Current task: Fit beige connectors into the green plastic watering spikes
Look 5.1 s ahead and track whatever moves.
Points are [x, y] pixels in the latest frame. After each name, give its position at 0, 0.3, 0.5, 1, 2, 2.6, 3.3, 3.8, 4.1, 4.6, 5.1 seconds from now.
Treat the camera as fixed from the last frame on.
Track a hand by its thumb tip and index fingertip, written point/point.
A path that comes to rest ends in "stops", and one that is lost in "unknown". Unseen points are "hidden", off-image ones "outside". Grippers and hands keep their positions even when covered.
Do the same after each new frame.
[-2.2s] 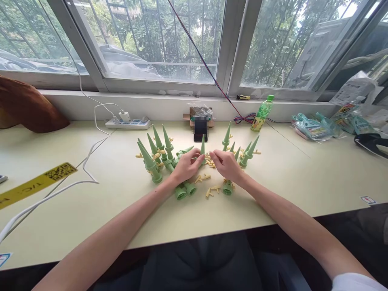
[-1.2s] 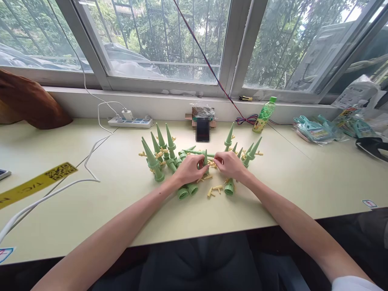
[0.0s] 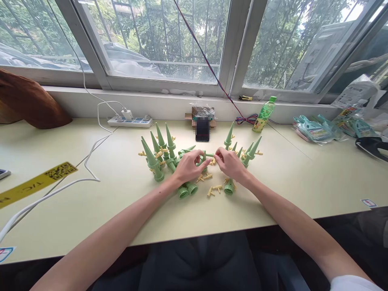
green plastic watering spike: [204, 161] [205, 160] [204, 159] [199, 153] [200, 153] stops
left hand: [211, 160]/[204, 160] [210, 163]/[202, 166] [209, 161]/[200, 167] [205, 152]/[199, 161] [206, 155]/[203, 161] [206, 156]/[204, 161] [206, 156]/[204, 161] [206, 156]/[204, 161] [206, 156]/[203, 162] [207, 156]/[200, 163] [207, 157]/[199, 164]
right hand: [215, 155]/[216, 159] [215, 153]/[213, 155] [215, 152]/[213, 154] [214, 153]/[212, 155] [209, 159]/[207, 160] [208, 158]/[211, 164] [207, 160]/[209, 159] [208, 158]/[212, 165] [207, 161]/[209, 162] [206, 162]/[208, 161] [207, 159]/[214, 170]

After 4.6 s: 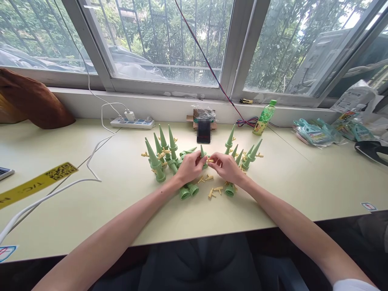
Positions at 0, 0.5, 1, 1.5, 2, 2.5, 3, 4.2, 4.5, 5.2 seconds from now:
right hand: [208, 163]/[210, 162] [209, 161]/[215, 172] [208, 161]/[215, 169] [208, 161]/[212, 167] [210, 160]/[215, 168] [209, 160]/[213, 166] [208, 161]/[209, 163] [205, 164]/[212, 168] stops

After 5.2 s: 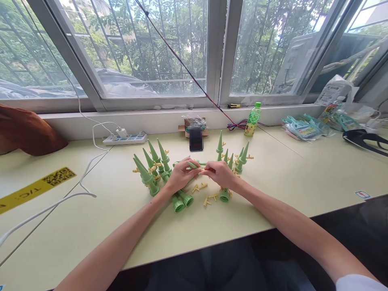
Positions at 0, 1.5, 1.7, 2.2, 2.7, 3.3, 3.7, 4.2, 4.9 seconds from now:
green plastic watering spike: [195, 167] [195, 166] [198, 170] [202, 171] [211, 157] [210, 160] [211, 159] [212, 160] [210, 157]
right hand: [200, 172]/[208, 175] [201, 172]/[202, 167] [201, 174]/[207, 176] [203, 172]/[206, 175] [211, 158]/[209, 156] [211, 160]/[209, 158] [212, 158]/[211, 158] [214, 155]/[212, 157] [214, 157]/[212, 150]

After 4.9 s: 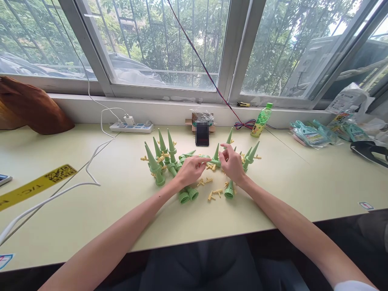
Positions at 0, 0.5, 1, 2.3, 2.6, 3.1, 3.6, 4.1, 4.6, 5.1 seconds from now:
green plastic watering spike: [213, 162] [204, 158] [202, 158] [208, 175] [198, 160] stops
left hand: [206, 163]/[213, 161] [202, 160]/[208, 160] [209, 160]/[210, 158] [215, 174]/[212, 177] [206, 159]/[196, 170] [207, 160]/[195, 169] [207, 159]/[195, 169] [206, 156]/[196, 168] [205, 155]/[198, 167] [204, 152]/[199, 164]
right hand: [220, 153]/[219, 146] [211, 163]/[208, 161] [211, 168]/[208, 167] [212, 174]/[210, 178] [213, 163]/[208, 164] [214, 167]/[210, 164] [213, 164]/[211, 163] [208, 174]/[204, 173] [208, 175]/[208, 176] [210, 171]/[209, 174]

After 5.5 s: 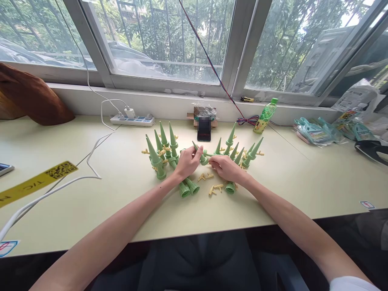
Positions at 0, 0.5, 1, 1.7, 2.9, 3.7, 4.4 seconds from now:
right hand: [213, 163]/[211, 168] [213, 163]/[210, 168] [213, 162]/[208, 166] [208, 164]/[207, 164] [210, 159]/[209, 159] stops

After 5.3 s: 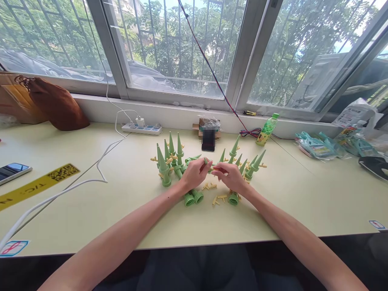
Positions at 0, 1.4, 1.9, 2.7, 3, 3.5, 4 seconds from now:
green plastic watering spike: [208, 163] [212, 168] [212, 167] [213, 166] [214, 168] stops
beige plastic connector: [212, 170] [218, 169] [218, 169] stops
left hand: [212, 163]/[208, 171] [217, 171]/[213, 175] [216, 168]/[216, 169] [211, 159]/[210, 162] [215, 163]/[213, 164] [217, 168]/[214, 161] [217, 170]/[215, 164]
right hand: [212, 172]/[214, 174] [218, 164]/[221, 175] [217, 163]/[221, 173] [218, 163]/[222, 174] stops

